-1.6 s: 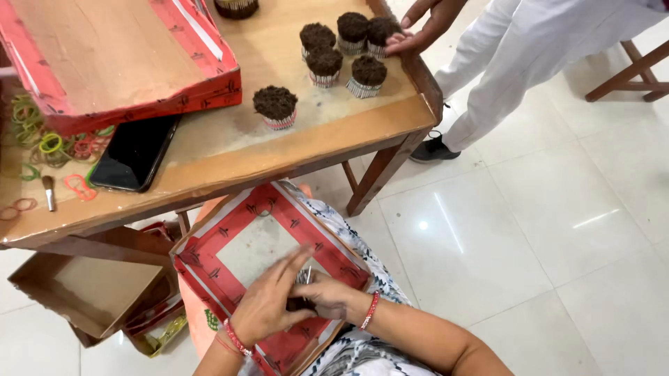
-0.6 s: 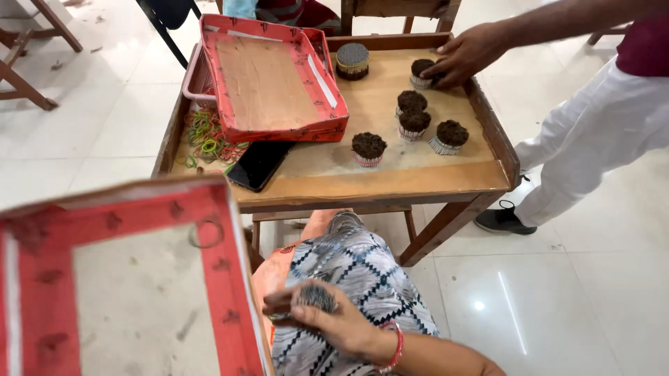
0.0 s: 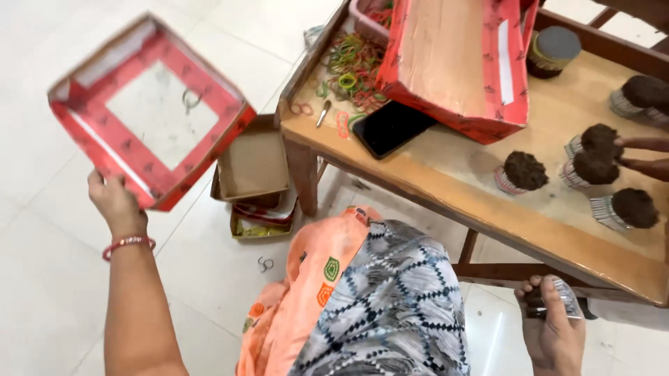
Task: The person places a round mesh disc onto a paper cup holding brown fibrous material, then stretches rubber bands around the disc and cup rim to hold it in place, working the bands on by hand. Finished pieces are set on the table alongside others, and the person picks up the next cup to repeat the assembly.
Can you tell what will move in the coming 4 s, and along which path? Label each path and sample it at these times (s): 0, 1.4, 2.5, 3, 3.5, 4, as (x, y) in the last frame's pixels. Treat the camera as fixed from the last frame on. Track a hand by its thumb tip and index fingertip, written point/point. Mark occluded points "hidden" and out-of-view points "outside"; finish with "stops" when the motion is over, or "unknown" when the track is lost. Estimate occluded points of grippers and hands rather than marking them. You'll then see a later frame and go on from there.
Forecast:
red box lid with clear window: (155, 113) (252, 240) stops
red tray with brown cardboard base: (455, 52) (198, 153) (261, 175) stops
red box lid with taped window: hidden (458, 69) (142, 91) (227, 184) (252, 202) (252, 202)
bundle of brown brush heads: (551, 300) (437, 258) (428, 277) (368, 255) (367, 256) (401, 251)
left hand: (119, 173)/(108, 158) (155, 207)/(149, 196) (138, 193)/(117, 193) (212, 238)/(193, 224) (366, 275)/(387, 230) (400, 270)/(425, 241)
right hand: (547, 281)/(539, 279) (433, 248)/(426, 247) (418, 266)/(410, 268) (360, 248)/(355, 252) (356, 246)/(352, 232) (386, 246)/(382, 227)

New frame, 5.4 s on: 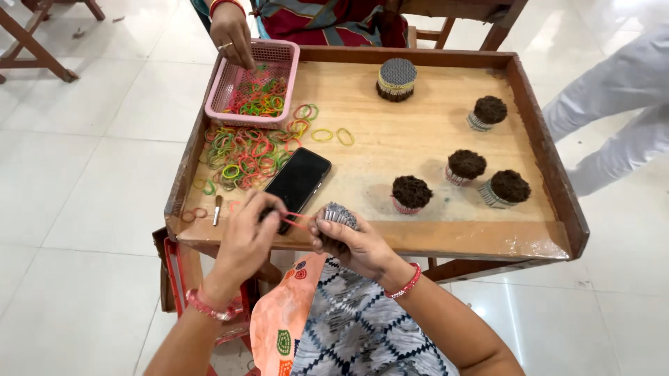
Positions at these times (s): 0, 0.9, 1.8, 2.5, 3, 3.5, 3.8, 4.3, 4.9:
bundle of brown brush heads: (336, 226) (352, 259) (366, 247) (368, 251) (381, 260) (353, 202) (350, 195) (364, 193) (377, 197)
brush head bundle with pink band: (411, 194) (411, 194) (411, 194) (411, 194) (411, 194) (411, 194) (411, 194) (411, 194) (401, 181)
orange-red rubber band: (297, 219) (352, 262) (361, 260) (364, 260) (388, 253) hidden hidden hidden hidden
left hand: (279, 221)/(284, 212) (366, 291)/(349, 232) (363, 287)/(345, 243) (349, 275)/(363, 231) (382, 282)/(398, 241) (356, 225)/(353, 189) (353, 210)/(349, 188) (374, 210)/(371, 170) (380, 216)/(378, 168)
right hand: (324, 223)/(317, 223) (342, 278)/(341, 252) (348, 245)/(389, 203) (353, 263)/(352, 234) (360, 250)/(358, 219) (364, 216)/(362, 192) (371, 209)/(369, 187) (385, 195)/(385, 147) (410, 202)/(416, 167)

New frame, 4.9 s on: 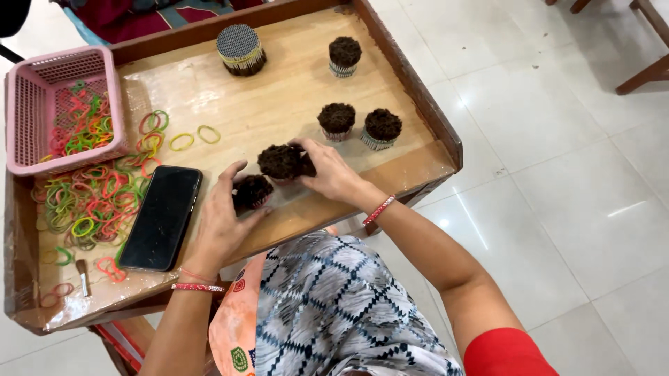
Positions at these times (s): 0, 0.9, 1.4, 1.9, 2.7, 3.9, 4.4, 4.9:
bundle of brown brush heads: (252, 193) (251, 194) (249, 182) (250, 175) (255, 174) (239, 167) stops
brush head bundle with red band: (337, 121) (337, 121) (275, 190) (266, 190) (268, 196) (252, 192) stops
pink-red rubber band: hidden hidden hidden hidden hidden hidden (165, 225) (281, 268)
left hand: (269, 209)/(244, 162) (264, 207)/(242, 158) (257, 206)/(227, 159) (236, 202)/(228, 143) (247, 188)/(250, 143) (118, 221)/(111, 213) (141, 228)/(137, 211) (237, 311)/(243, 291)
right hand: (300, 179)/(291, 142) (319, 207)/(295, 148) (291, 213)/(288, 135) (277, 218)/(306, 145) (281, 214)/(303, 142) (280, 230)/(272, 206) (204, 246)/(195, 199) (335, 256)/(324, 246)

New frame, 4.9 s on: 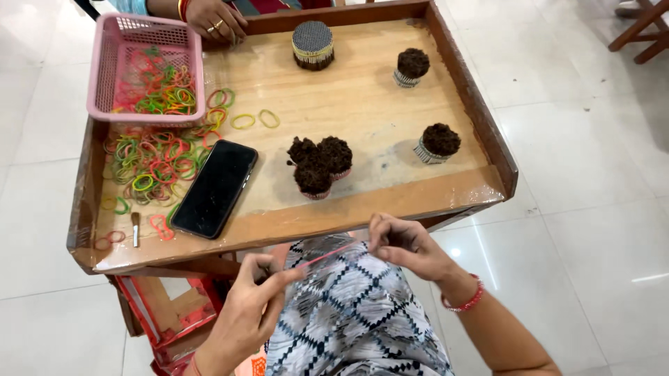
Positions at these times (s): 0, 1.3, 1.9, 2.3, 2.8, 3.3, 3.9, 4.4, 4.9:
bundle of brown brush heads: (302, 153) (308, 154) (314, 153) (314, 165) (317, 169) (319, 159) (328, 169) (321, 176) (313, 175)
brush head bundle with pink band: (334, 157) (334, 153) (335, 149) (333, 175) hidden hidden hidden hidden hidden
pink-red rubber band: (329, 254) (312, 187) (312, 183) (331, 193) hidden hidden hidden (322, 200) hidden
left hand: (281, 287)/(292, 269) (287, 164)/(289, 151) (287, 173)/(287, 149) (313, 199)/(283, 143) (326, 201)/(282, 134) (322, 195)/(281, 121) (311, 153)/(289, 126) (296, 142)/(287, 119) (299, 168)/(282, 139)
right hand: (381, 253)/(372, 241) (344, 174)/(339, 155) (350, 172)/(351, 149) (353, 188)/(336, 138) (332, 200)/(317, 144) (337, 193)/(329, 115) (323, 201)/(347, 134) (333, 208)/(341, 125) (313, 216)/(329, 138)

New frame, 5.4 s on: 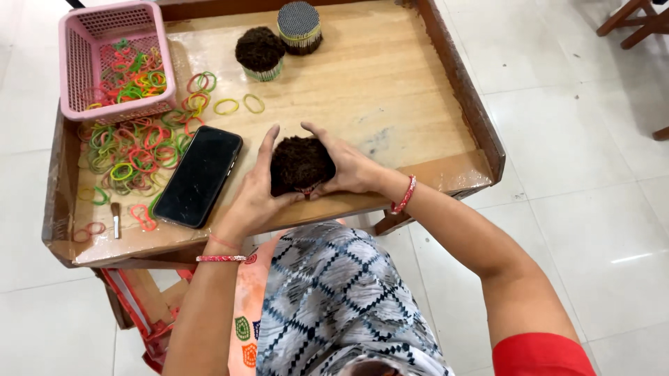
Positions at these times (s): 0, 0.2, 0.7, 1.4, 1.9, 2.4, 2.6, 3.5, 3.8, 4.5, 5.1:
bundle of brown brush heads: (301, 165) (301, 166) (299, 160) (336, 183) (333, 183) (352, 176) (360, 155) (314, 160) (312, 160) (323, 160) (331, 176)
thin red rubber band: hidden hidden hidden hidden hidden (320, 193) (291, 186) (263, 155) stops
left hand: (300, 200)/(269, 127) (299, 200)/(263, 128) (289, 191)/(264, 129) (338, 224)/(372, 194) (328, 199)/(331, 193) (306, 202)/(305, 195) (283, 194)/(279, 183) (318, 200)/(288, 121) (304, 203)/(281, 123) (311, 182)/(283, 114) (327, 214)/(377, 180)
right hand: (315, 205)/(300, 124) (314, 202)/(304, 116) (303, 198)/(297, 121) (339, 200)/(318, 179) (354, 190)/(325, 182) (385, 174)/(341, 150) (383, 160)/(349, 135) (330, 196)/(340, 120) (324, 199)/(332, 109) (328, 179)/(324, 133) (339, 187)/(320, 173)

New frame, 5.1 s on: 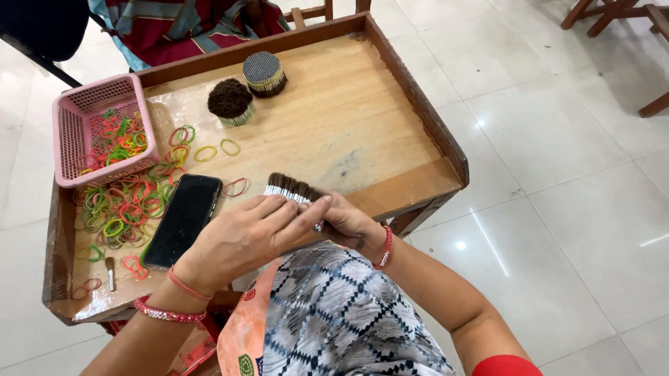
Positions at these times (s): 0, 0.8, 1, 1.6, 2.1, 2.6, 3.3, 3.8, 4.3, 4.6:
bundle of brown brush heads: (294, 196) (310, 189) (317, 175) (314, 171) (300, 177) (289, 177) (283, 177) (280, 176) (295, 181) (294, 182)
thin red rubber band: hidden (298, 212) (275, 239) (253, 209) hidden hidden (277, 225) (277, 225) (277, 225) hidden
left hand: (289, 231)/(326, 194) (296, 228)/(295, 221) (280, 231)/(279, 228) (259, 213)/(256, 207) (266, 195)/(268, 164) (266, 177)/(262, 160) (281, 209)/(250, 149) (274, 201)/(241, 141) (288, 219)/(304, 175) (299, 221)/(333, 182)
right hand: (307, 205)/(292, 195) (335, 183)/(296, 179) (342, 170)/(307, 162) (330, 166)/(307, 160) (295, 197)/(302, 162) (283, 207)/(316, 144) (293, 205)/(282, 133) (286, 202)/(278, 139) (309, 190)/(295, 184) (308, 190)/(289, 190)

